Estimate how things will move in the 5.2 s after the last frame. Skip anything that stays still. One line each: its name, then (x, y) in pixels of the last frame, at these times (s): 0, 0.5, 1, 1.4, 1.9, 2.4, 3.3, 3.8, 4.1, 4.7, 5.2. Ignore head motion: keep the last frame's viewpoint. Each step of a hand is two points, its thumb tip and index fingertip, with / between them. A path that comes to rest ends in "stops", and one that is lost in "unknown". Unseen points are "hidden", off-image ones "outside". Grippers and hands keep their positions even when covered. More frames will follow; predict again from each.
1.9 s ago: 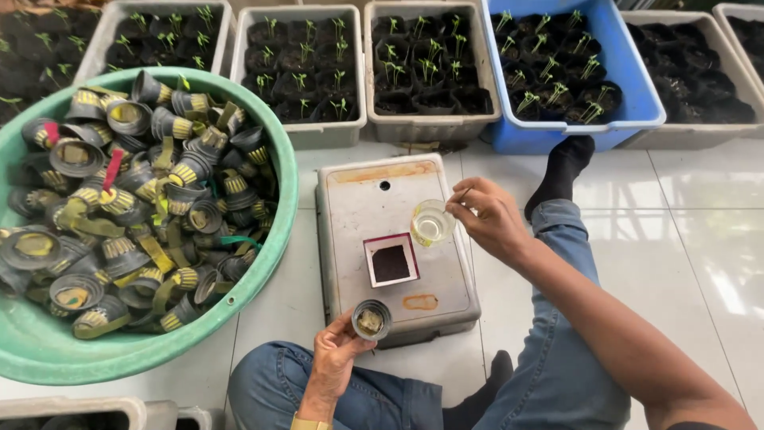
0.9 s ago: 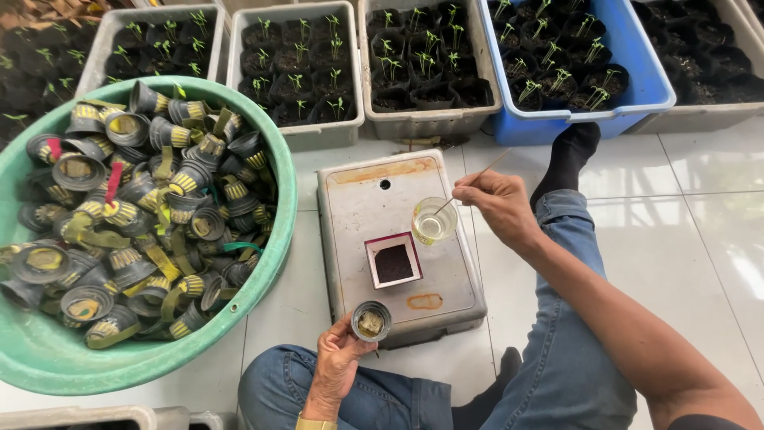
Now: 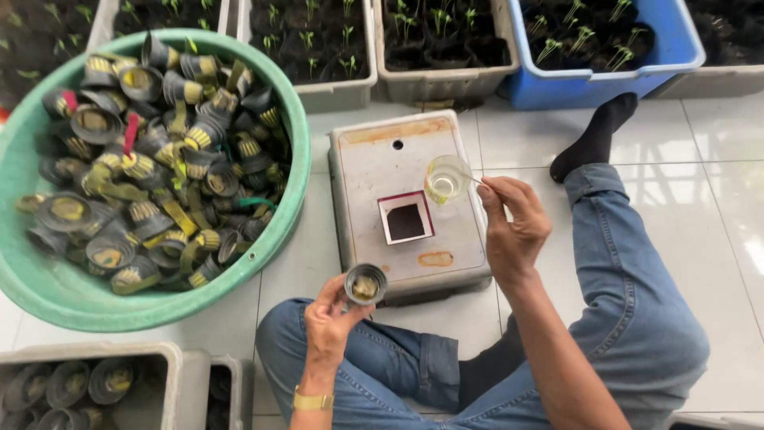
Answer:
thin wooden skewer: (483, 184) (470, 215) (451, 224) (447, 225) (444, 226) (444, 227) (478, 207) (457, 213) (463, 213) (484, 210) (447, 225)
black net pot with yellow sponge and wick: (365, 284) (384, 291) (390, 292) (391, 294) (391, 296) (392, 296) (388, 291) stops
left hand: (373, 310)/(361, 278) (388, 312)/(375, 278) (393, 310)/(380, 275) (392, 313)/(381, 278) (393, 314)/(381, 279) (393, 315)/(382, 280) (387, 311)/(378, 275) stops
right hand: (481, 188)/(485, 179) (461, 215)/(462, 205) (434, 229)/(437, 225) (432, 229)/(434, 227) (431, 231)/(431, 228) (430, 232)/(431, 229) (481, 207)/(474, 211) (438, 218)/(439, 212) (446, 219)/(443, 218) (481, 215)/(474, 211) (432, 233)/(429, 227)

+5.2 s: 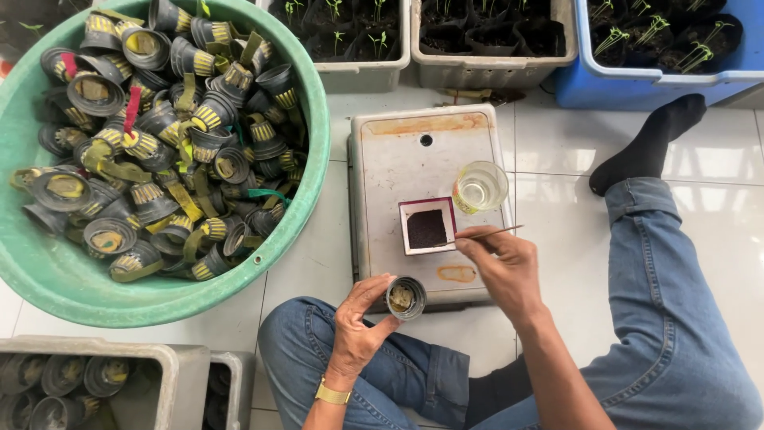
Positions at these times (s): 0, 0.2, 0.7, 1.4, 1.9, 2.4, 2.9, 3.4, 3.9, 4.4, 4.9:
thin wooden skewer: (480, 235) (478, 240) (513, 225) (527, 232) (574, 306) (592, 363) (600, 375) (595, 376) (584, 387) (575, 398) (569, 403)
black net pot with yellow sponge and wick: (405, 297) (404, 297) (407, 298) (451, 319) (426, 322) (432, 350) (441, 363) (445, 360) (445, 354) stops
left hand: (404, 317)/(392, 282) (404, 317)/(392, 282) (405, 320)/(396, 282) (443, 338)/(449, 299) (424, 345)/(400, 294) (430, 369)/(398, 320) (427, 368)/(418, 351) (427, 365)/(425, 347) (427, 363)/(424, 341) (427, 364)/(426, 338) (436, 366)/(423, 337)
right hand: (461, 243)/(459, 235) (463, 247)/(459, 242) (506, 230)/(501, 226) (521, 234)/(512, 234) (567, 310)/(549, 311) (522, 347)/(520, 340) (528, 363)/(528, 350) (512, 358)/(518, 345) (501, 360)/(508, 350) (491, 365)/(500, 352) (487, 369)/(503, 349)

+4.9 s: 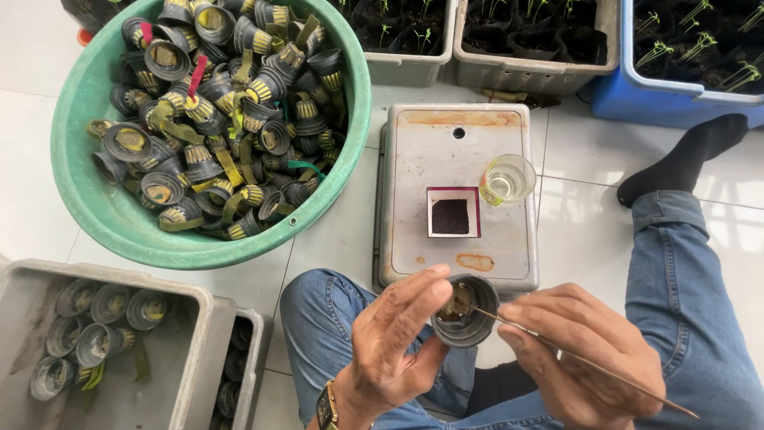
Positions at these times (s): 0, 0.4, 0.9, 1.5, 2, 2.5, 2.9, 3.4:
thin wooden skewer: (575, 357) (566, 347) (565, 330) (562, 317) (558, 317) (549, 332) (549, 334) (554, 337)
black net pot with yellow sponge and wick: (463, 309) (463, 308) (461, 306) (457, 300) (453, 296) stops
left hand: (453, 326)/(443, 286) (441, 321)/(453, 287) (439, 321)/(451, 287) (438, 318)/(448, 279) (433, 315)/(447, 277) (439, 315)/(440, 278) (441, 316)/(443, 282) (444, 318)/(448, 283)
right hand: (501, 324)/(517, 304) (500, 329)/(506, 307) (506, 317)/(513, 301) (503, 310)/(511, 289) (501, 311)/(504, 290) (494, 316)/(502, 295) stops

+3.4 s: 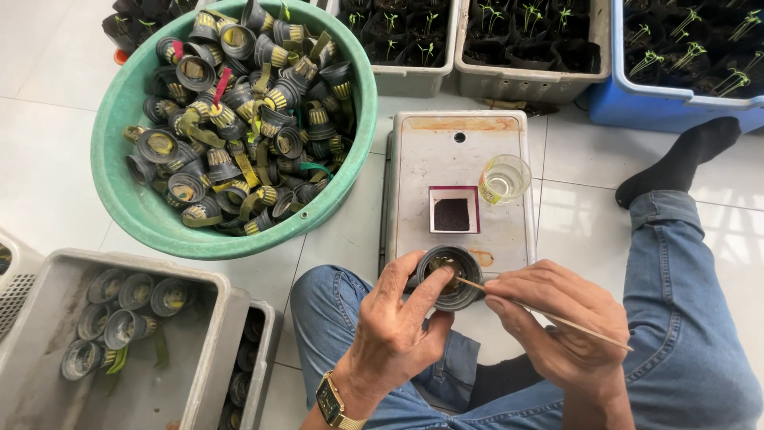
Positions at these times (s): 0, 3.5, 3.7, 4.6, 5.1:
black net pot with yellow sponge and wick: (449, 278) outside (51, 416) stops
left hand: (444, 305)/(447, 268) outside (97, 397)/(45, 405) (71, 412)/(23, 424) (278, 175)/(278, 162)

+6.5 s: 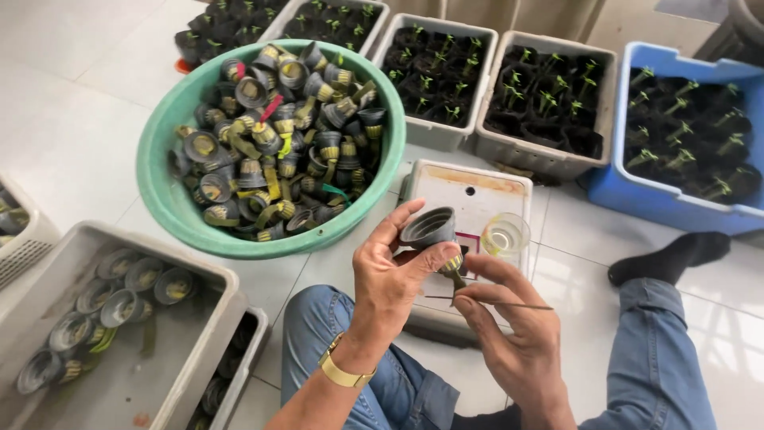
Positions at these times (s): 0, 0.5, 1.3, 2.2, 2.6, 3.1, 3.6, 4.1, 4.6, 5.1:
thin wooden skewer: (492, 302) (532, 301) (602, 339) (521, 295) (691, 245) (699, 251) (706, 255) (713, 260) (576, 332) (615, 301)
black net pot with yellow sponge and wick: (434, 236) (444, 237) (455, 247) (489, 229) (473, 228) (499, 232) (500, 238) (477, 233) (471, 233) (468, 231)
left hand: (450, 249)/(426, 202) (454, 245)/(438, 210) (474, 263)/(456, 217) (511, 235)/(491, 203) (494, 235)/(475, 203) (517, 245)/(498, 211) (515, 246)/(501, 215) (489, 239)/(473, 208) (477, 234)/(466, 205) (474, 233)/(466, 207)
right hand: (459, 302)/(461, 291) (509, 304)/(507, 296) (540, 310)/(545, 305) (503, 267)/(519, 262) (657, 257)/(657, 264) (518, 287)/(521, 277) (544, 285)/(543, 282) (671, 275)/(669, 270) (525, 290)/(531, 278) (579, 279)/(578, 283)

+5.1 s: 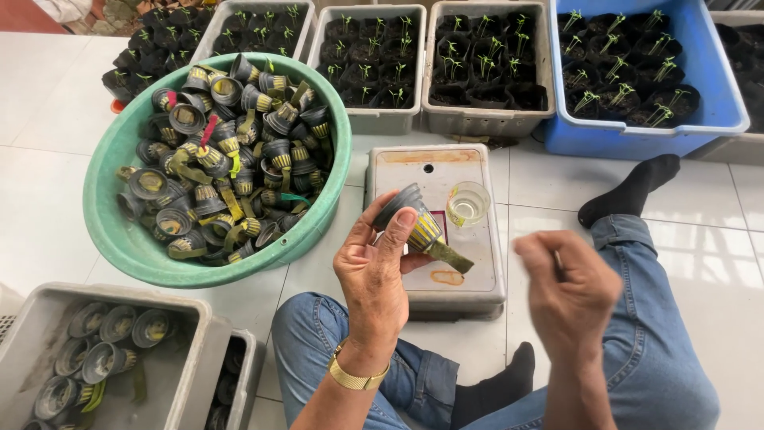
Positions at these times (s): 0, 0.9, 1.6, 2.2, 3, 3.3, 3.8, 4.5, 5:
thin wooden skewer: (557, 263) (599, 240) (565, 326) (605, 335) (544, 294) (520, 257) (535, 262) (535, 265) (527, 264)
black net pot with yellow sponge and wick: (408, 217) (414, 218) (394, 223) (414, 268) (422, 286) (428, 269) (450, 257) (456, 266) (457, 264)
left hand: (408, 217)/(402, 194) (415, 221)/(406, 195) (370, 223)/(401, 206) (418, 289)/(384, 223) (437, 312)/(412, 255) (443, 297)/(422, 246) (457, 288)/(440, 239) (461, 293)/(451, 246) (463, 294)/(451, 249)
right hand: (523, 247)/(522, 251) (566, 229)/(564, 240) (521, 289)/(487, 269) (547, 308)/(543, 295) (499, 289)/(495, 286) (490, 266)/(485, 258) (524, 261)/(502, 265) (519, 268)/(499, 276) (514, 269)/(502, 285)

